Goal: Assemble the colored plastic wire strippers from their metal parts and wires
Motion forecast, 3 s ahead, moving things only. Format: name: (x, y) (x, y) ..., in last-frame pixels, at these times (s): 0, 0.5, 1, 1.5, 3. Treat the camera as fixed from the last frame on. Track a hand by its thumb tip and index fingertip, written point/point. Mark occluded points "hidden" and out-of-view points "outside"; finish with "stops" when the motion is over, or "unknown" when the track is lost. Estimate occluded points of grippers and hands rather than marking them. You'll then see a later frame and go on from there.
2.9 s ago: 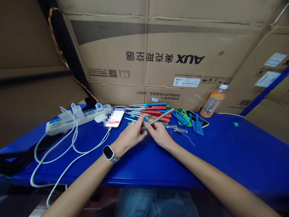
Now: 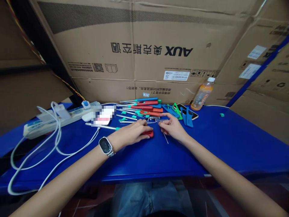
red long-neck lighter with metal tube: (126, 130) (124, 135) stops
small purple-handled screwdriver: (164, 131) (142, 116) (133, 115) (138, 114) (143, 113)
left hand: (149, 136)/(153, 132) (132, 127)/(134, 126) (128, 130)/(128, 132) (130, 126)/(129, 125) (140, 126)/(139, 129)
right hand: (157, 124)/(158, 117) (141, 110)/(143, 106) (137, 115)/(140, 115) (140, 112)/(144, 113) (142, 113)/(146, 114)

